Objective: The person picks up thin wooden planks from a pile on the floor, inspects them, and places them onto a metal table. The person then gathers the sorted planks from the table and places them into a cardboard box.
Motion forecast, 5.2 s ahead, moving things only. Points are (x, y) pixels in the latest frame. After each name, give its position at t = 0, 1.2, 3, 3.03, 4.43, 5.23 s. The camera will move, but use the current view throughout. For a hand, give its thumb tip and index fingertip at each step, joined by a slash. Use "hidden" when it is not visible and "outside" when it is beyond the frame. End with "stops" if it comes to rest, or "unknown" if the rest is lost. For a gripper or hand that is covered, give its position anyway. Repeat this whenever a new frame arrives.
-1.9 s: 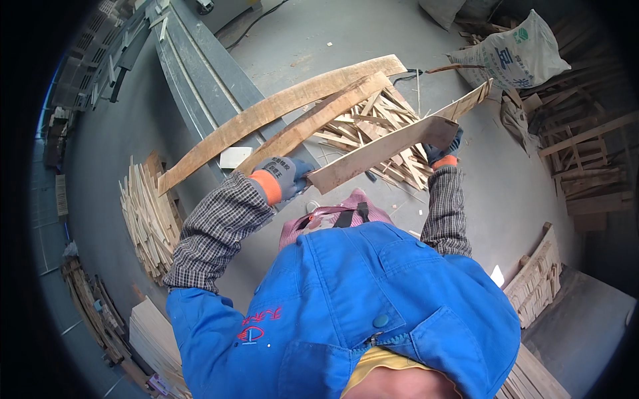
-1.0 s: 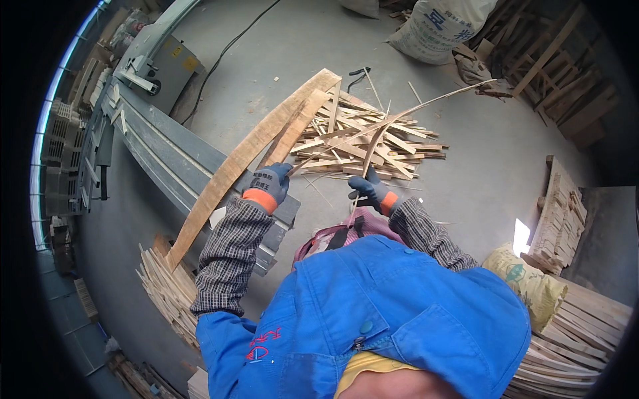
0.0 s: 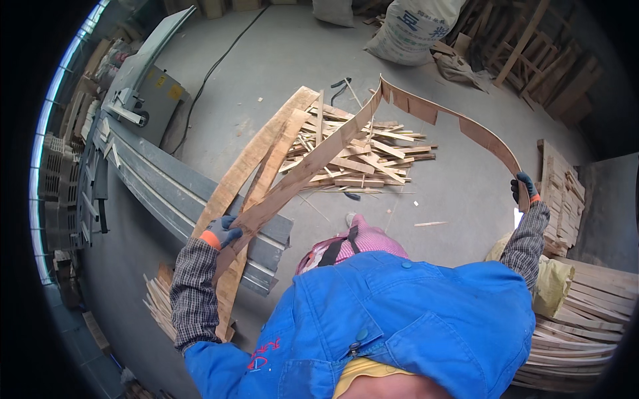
thin light wood veneer strip: (315, 162) (346, 125) (210, 131) (211, 132) (246, 197) (254, 171)
ragged notched veneer strip: (464, 122) (419, 105) (389, 67) (385, 75) (282, 174) (330, 154)
short wide veneer piece: hidden hidden hidden hidden (250, 228) (316, 223)
left hand: (239, 232)/(240, 221) (247, 244)/(252, 227) (204, 215)/(198, 203) (205, 212)/(199, 200) (258, 238)/(234, 219) (319, 224)/(305, 214)
right hand: (519, 174)/(516, 180) (449, 76)/(439, 77) (446, 16)/(440, 18) (440, 16)/(433, 19) (287, 154)/(289, 152) (324, 160)/(327, 146)

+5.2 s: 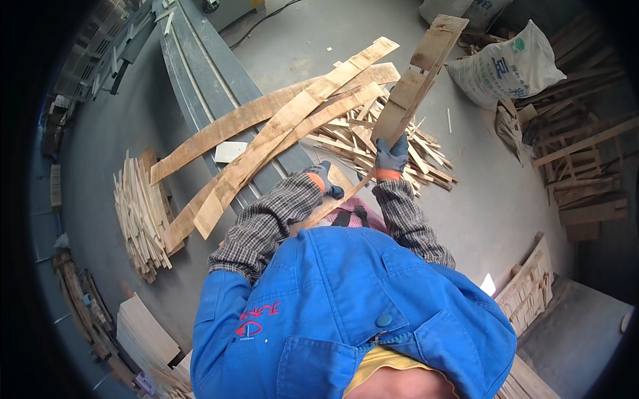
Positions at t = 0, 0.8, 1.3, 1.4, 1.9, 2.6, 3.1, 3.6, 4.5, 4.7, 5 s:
ragged notched veneer strip: (387, 135) (465, 118) (482, 139) (479, 154) (468, 145) (406, 130) (391, 118) (415, 138) (407, 160) (414, 169) (416, 175)
short wide veneer piece: (336, 190) (388, 130) (265, 88) (235, 97) (215, 169) (244, 173) stops
left hand: (338, 192)/(328, 174) (374, 150)/(367, 139) (258, 82)/(260, 85) (214, 91)/(219, 92) (195, 178)/(204, 161) (230, 175)/(233, 186) (362, 139)/(367, 140) (393, 161)/(383, 177) (410, 221)/(413, 220) (418, 230)/(422, 228) (430, 234)/(432, 234)
right hand: (380, 137)/(391, 127) (483, 100)/(494, 99) (539, 118)/(540, 118) (547, 130)/(547, 129) (529, 119)/(531, 118) (423, 101)/(434, 93) (399, 94)/(406, 79) (403, 138)/(420, 128) (420, 206)/(419, 199) (425, 218)/(425, 212) (434, 201)/(428, 202)

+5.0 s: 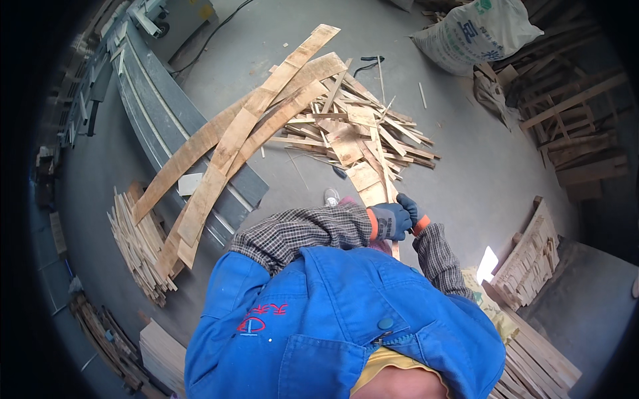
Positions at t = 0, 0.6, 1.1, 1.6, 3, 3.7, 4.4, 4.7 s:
thin light wood veneer strip: (245, 122) (245, 122) (245, 122) (218, 168) (178, 191) (211, 239) (225, 344) (215, 380)
ragged notched veneer strip: (371, 172) (355, 143) (339, 120) hidden hidden hidden hidden hidden
short wide veneer piece: (202, 204) (202, 204) (201, 204) (213, 201) (194, 226) hidden hidden hidden
left hand: (395, 234)/(397, 233) (372, 210)/(380, 203) (235, 215)/(217, 199) (221, 216)/(199, 191) (194, 258)/(182, 236) (252, 239)/(233, 227) (195, 352)/(189, 331) (200, 376)/(193, 362)
right hand: (397, 196)/(391, 198) (375, 158)/(374, 153) (353, 136)/(357, 124) (248, 169)/(230, 147) (194, 190)/(184, 168) (218, 257)/(209, 244) (269, 347)/(237, 318) (266, 366)/(236, 364)

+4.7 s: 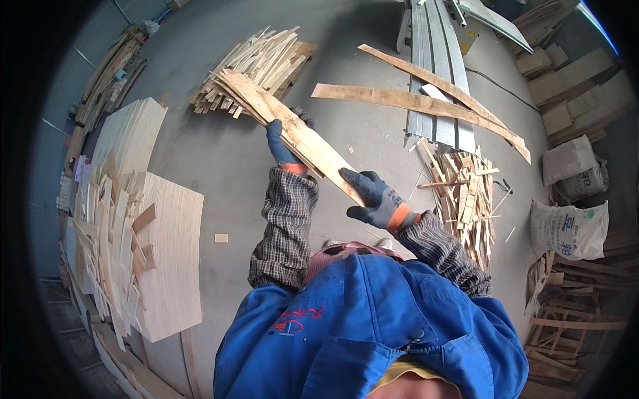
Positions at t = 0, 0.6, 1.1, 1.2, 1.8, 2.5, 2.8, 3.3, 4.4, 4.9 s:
thin light wood veneer strip: (308, 142) (281, 155) (310, 155) (308, 155) (324, 168) (362, 205) (365, 205) (363, 200) (382, 206) (383, 208)
left hand: (276, 122)/(295, 112) (272, 145)/(293, 135) (308, 149)/(318, 147) (307, 155)/(316, 155) (321, 173)/(321, 176) (338, 226)/(353, 222) (345, 227)/(359, 225) (340, 227)/(353, 227) (343, 227)/(353, 231) (329, 232)/(338, 230)
right hand: (354, 216)/(347, 172) (337, 248)/(324, 197) (327, 239)/(321, 211) (319, 243)/(316, 212) (350, 256)/(336, 234) (361, 235)/(350, 218) (369, 210)/(366, 200) (363, 215)/(371, 192) (426, 176)/(410, 138) (426, 199)/(410, 158)

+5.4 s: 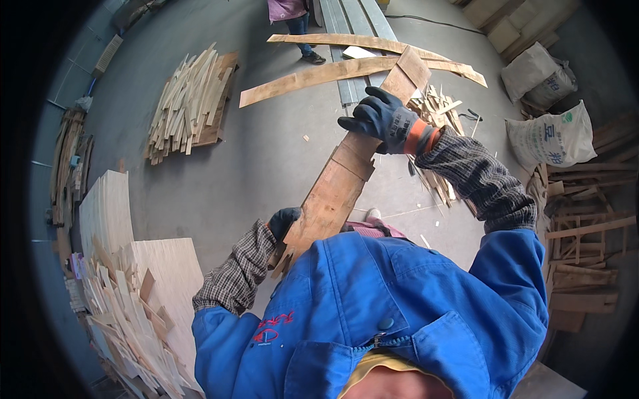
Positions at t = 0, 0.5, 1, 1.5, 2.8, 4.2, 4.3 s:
thin light wood veneer strip: (339, 185) (272, 181) (343, 212) (346, 214) (309, 138) (268, 128) (268, 129)
left hand: (297, 212)/(306, 213) (259, 192)/(283, 183) (337, 240)/(345, 222) (337, 240)/(343, 214) (325, 167)/(311, 132) (262, 124)/(265, 122) (262, 125)/(265, 122)
right hand: (380, 144)/(341, 121) (395, 154)/(372, 146) (384, 190)/(383, 184) (392, 195)/(411, 191) (332, 141)/(336, 152) (303, 197)/(287, 165) (304, 198)/(288, 170)

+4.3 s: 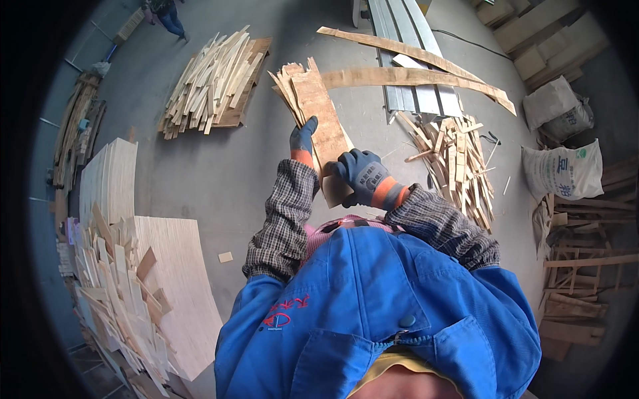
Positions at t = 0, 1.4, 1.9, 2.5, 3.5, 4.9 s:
long curved wooden plank: (419, 54) (419, 54) (419, 54) (419, 54) (411, 59) (479, 53)
long tapered wooden plank: (404, 76) (404, 76) (404, 76) (417, 87) (420, 79) (420, 79)
thin light wood veneer strip: (321, 122) (312, 167) (276, 188) (303, 168) (299, 141) (400, 50)
left hand: (314, 116)/(314, 114) (291, 165)/(307, 162) (255, 194)/(266, 186) (277, 175)/(288, 171) (273, 151)/(283, 147) (399, 60)/(402, 68)
right hand: (348, 199)/(338, 168) (329, 190)/(331, 198) (409, 100)/(411, 75) (428, 108)/(428, 88) (442, 76)/(444, 67) (520, 110)/(524, 102)

